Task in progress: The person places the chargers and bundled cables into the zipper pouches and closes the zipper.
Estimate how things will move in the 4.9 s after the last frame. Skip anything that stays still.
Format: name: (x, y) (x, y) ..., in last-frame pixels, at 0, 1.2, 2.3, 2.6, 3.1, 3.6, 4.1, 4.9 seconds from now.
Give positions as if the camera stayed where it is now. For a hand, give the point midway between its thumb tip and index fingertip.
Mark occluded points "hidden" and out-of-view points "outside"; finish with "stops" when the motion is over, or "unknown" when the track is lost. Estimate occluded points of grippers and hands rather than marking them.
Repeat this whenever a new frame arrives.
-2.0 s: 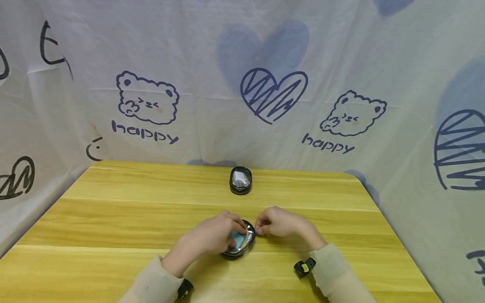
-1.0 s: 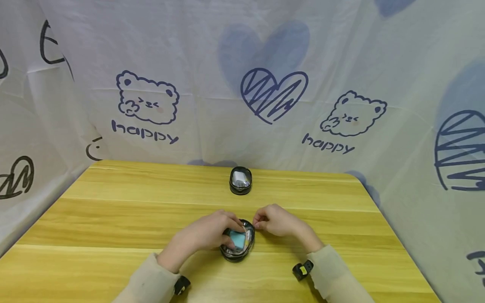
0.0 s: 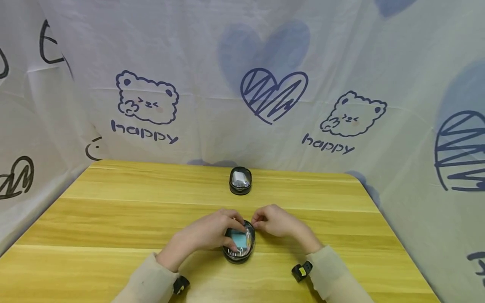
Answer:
black clear-top zipper pouch with teal charger: (239, 242) (240, 242) (241, 243) (241, 243) (241, 243) (241, 242) (241, 242) (227, 218)
left hand: (241, 237) (242, 240) (243, 241) (243, 241) (243, 236) (234, 228) (235, 233) (220, 210)
right hand: (251, 222) (252, 225) (253, 228) (255, 229) (254, 228) (249, 233) (247, 236) (234, 212)

